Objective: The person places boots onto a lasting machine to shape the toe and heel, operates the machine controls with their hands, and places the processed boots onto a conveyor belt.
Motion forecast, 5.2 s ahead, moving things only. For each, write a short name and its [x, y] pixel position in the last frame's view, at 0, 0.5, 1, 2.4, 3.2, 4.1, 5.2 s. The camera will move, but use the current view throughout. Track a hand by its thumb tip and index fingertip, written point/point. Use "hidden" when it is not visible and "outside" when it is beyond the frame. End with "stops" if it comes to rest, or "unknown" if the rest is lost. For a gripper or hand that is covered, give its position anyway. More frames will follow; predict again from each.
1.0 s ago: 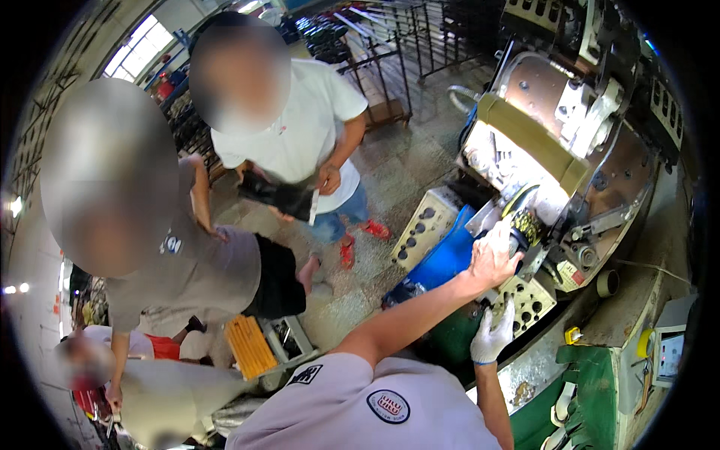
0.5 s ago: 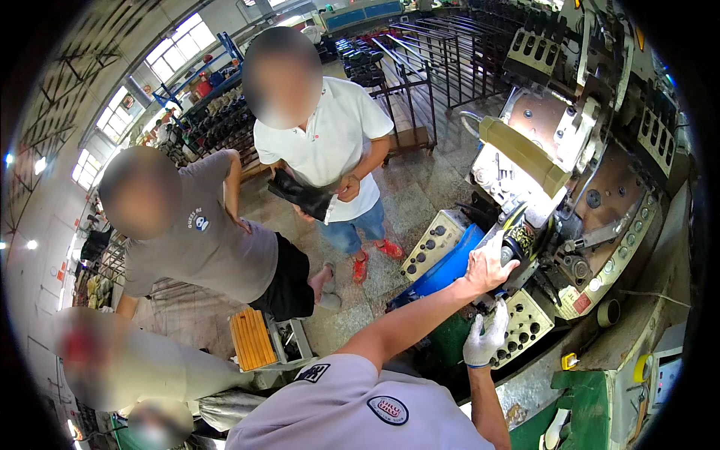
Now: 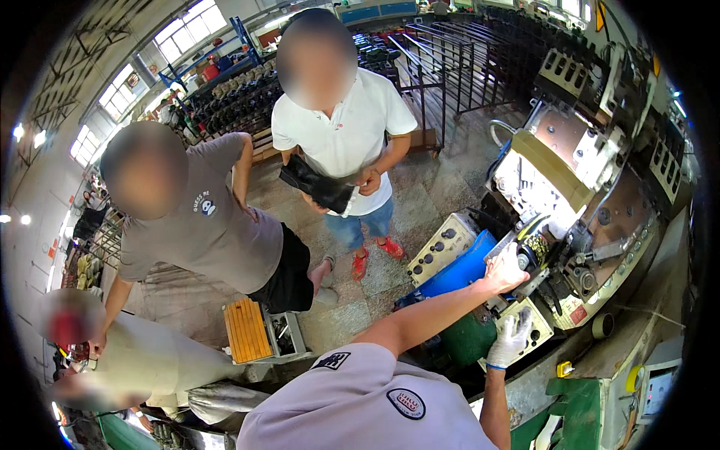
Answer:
black leather boot with yellow-black laces: [529, 247] [531, 245] [507, 303] [512, 330] [485, 298] [511, 324] [534, 333]
left hand: [525, 275]/[512, 247] [528, 274]/[518, 249] [488, 294]/[500, 313] [517, 345]/[529, 281] [481, 303]/[493, 268] [500, 307]/[509, 274] [520, 310]/[536, 276]
right hand: [509, 319]/[527, 309] [534, 314]/[539, 308] [554, 300]/[541, 283] [529, 332]/[530, 302] [493, 309]/[514, 265] [562, 326]/[537, 283] [508, 349]/[554, 329]

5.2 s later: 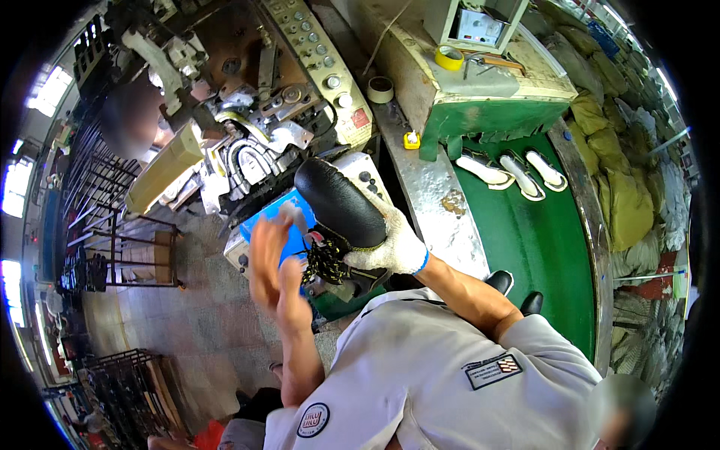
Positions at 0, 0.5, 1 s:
black leather boot with yellow-black laces: [338, 223] [358, 226] [349, 234]
left hand: [295, 258]/[267, 219] [339, 171]/[335, 161] [367, 209]/[312, 161]
right hand: [348, 264]/[343, 189] [351, 263]/[366, 184] [348, 268]/[347, 219]

